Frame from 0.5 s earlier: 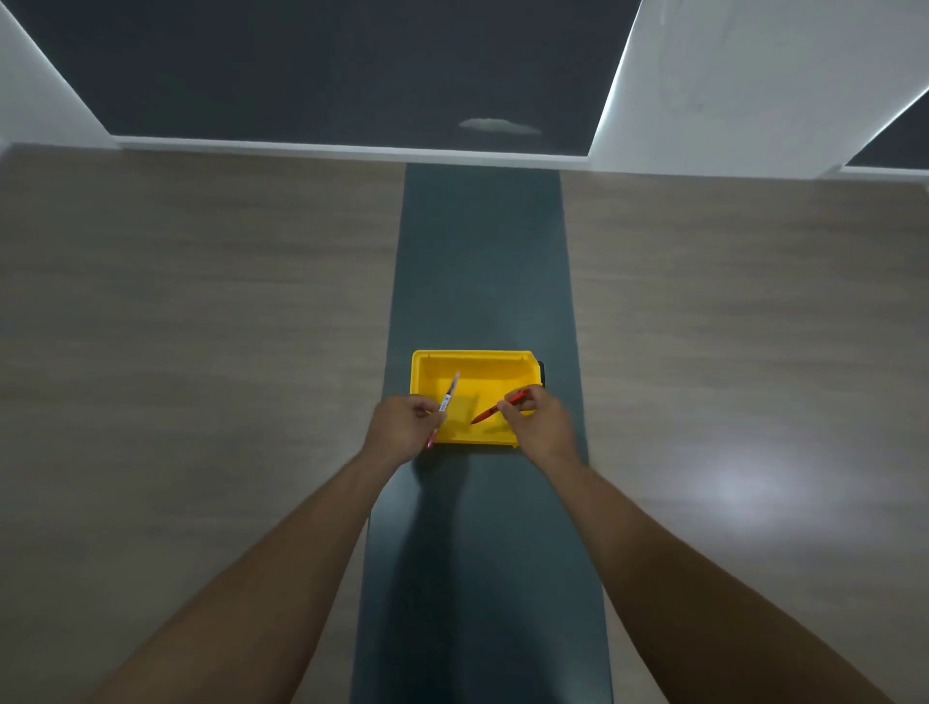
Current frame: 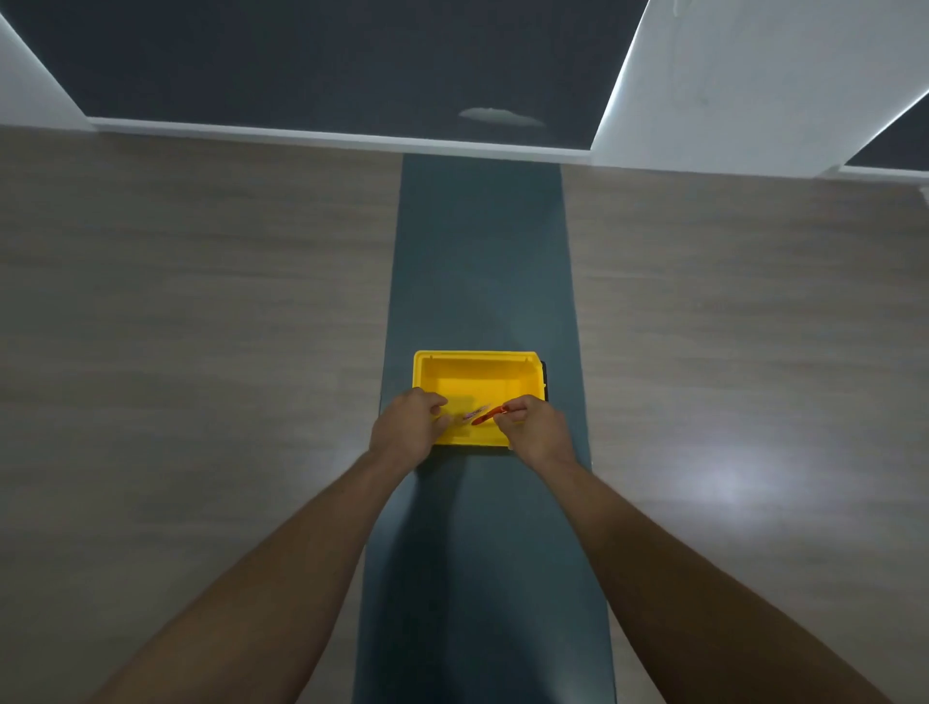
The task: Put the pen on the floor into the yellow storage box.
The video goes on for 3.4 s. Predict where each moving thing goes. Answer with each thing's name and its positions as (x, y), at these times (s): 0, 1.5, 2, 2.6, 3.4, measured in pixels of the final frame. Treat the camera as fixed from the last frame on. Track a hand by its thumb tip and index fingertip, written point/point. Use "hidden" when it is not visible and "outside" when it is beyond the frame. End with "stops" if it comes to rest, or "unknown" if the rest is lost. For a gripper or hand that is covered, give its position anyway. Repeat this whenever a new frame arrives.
left hand: (450, 412)/(443, 398) outside outside outside outside
right hand: (498, 414)/(506, 410) outside outside unknown

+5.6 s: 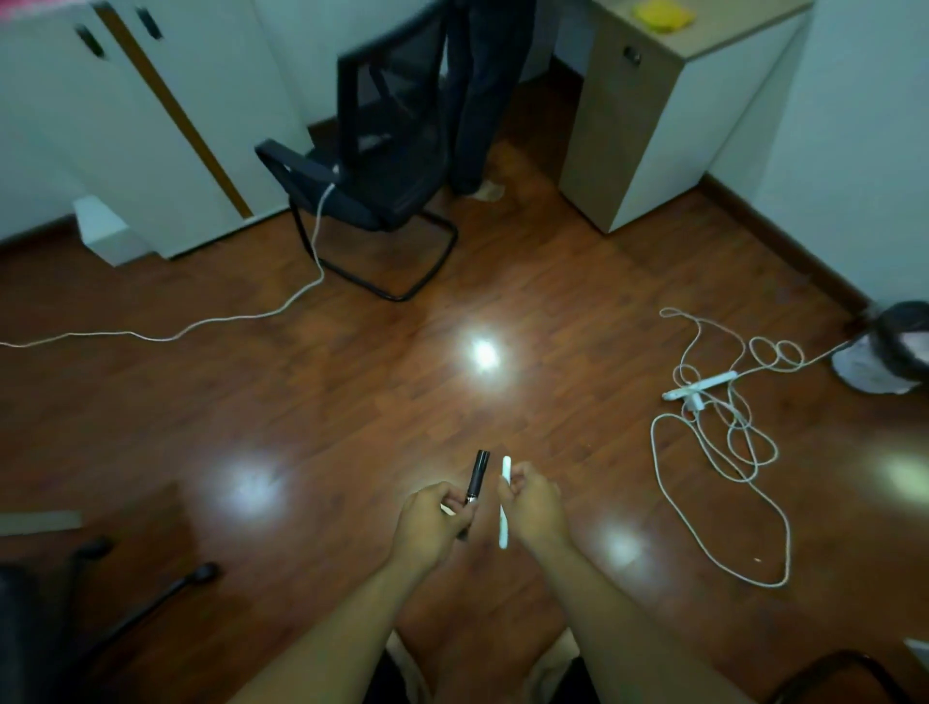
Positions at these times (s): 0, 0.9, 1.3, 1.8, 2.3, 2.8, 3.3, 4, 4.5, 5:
black marker pen: (473, 491) outside outside outside hidden hidden hidden hidden hidden hidden
white pen: (505, 501) (222, 629) outside outside outside hidden hidden hidden hidden hidden
left hand: (475, 507)/(466, 513) outside outside outside unknown
right hand: (502, 482)/(506, 489) (208, 586)/(232, 588) outside outside outside unknown

